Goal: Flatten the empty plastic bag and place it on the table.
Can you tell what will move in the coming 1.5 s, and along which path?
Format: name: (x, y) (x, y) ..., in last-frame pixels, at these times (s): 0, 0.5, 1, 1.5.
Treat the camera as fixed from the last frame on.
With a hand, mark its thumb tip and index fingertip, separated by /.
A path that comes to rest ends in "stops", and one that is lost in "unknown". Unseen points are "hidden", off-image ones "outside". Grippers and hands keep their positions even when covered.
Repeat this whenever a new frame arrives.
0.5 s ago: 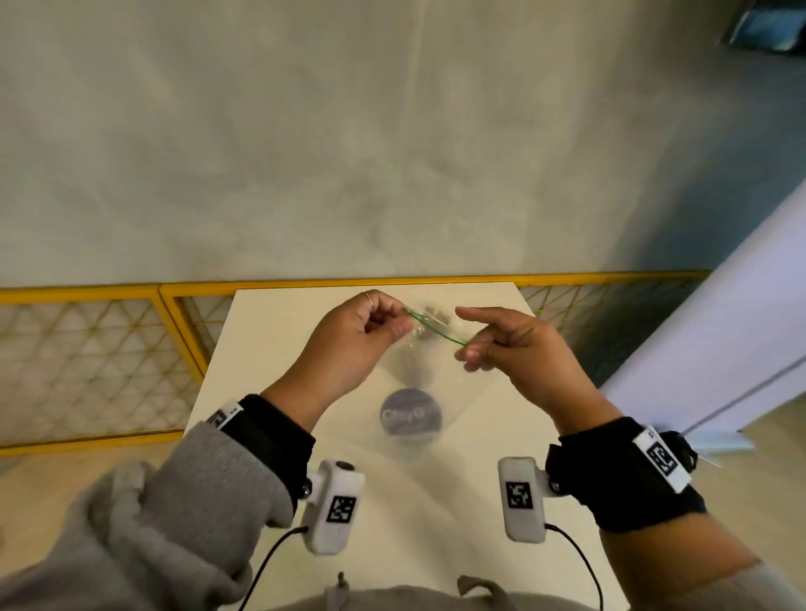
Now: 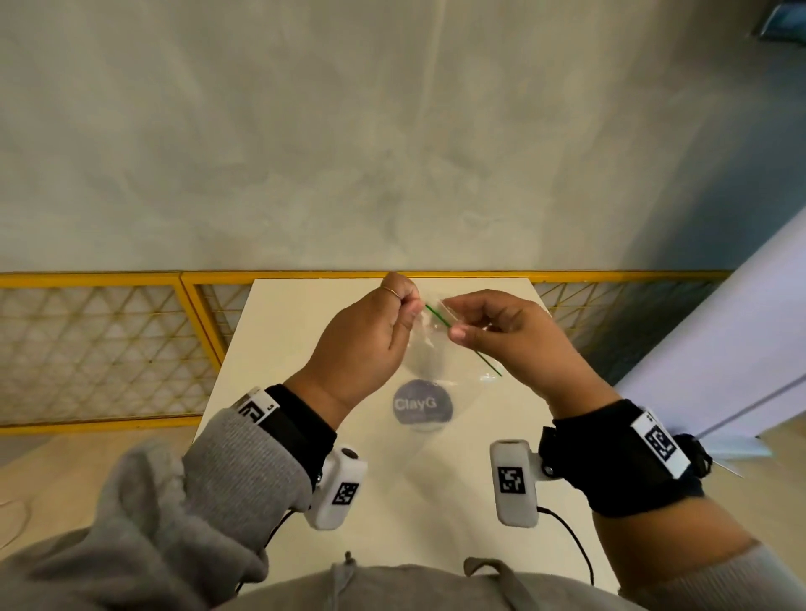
clear zip bag with green seal: (426, 380) (392, 379) (356, 374) (335, 440)
left hand: (418, 300)/(412, 305) (405, 310)/(402, 319) (317, 300)/(318, 308) (285, 377)/(274, 368)
right hand: (445, 332)/(441, 307) (413, 319)/(419, 320) (439, 343)/(439, 345) (384, 373)/(384, 372)

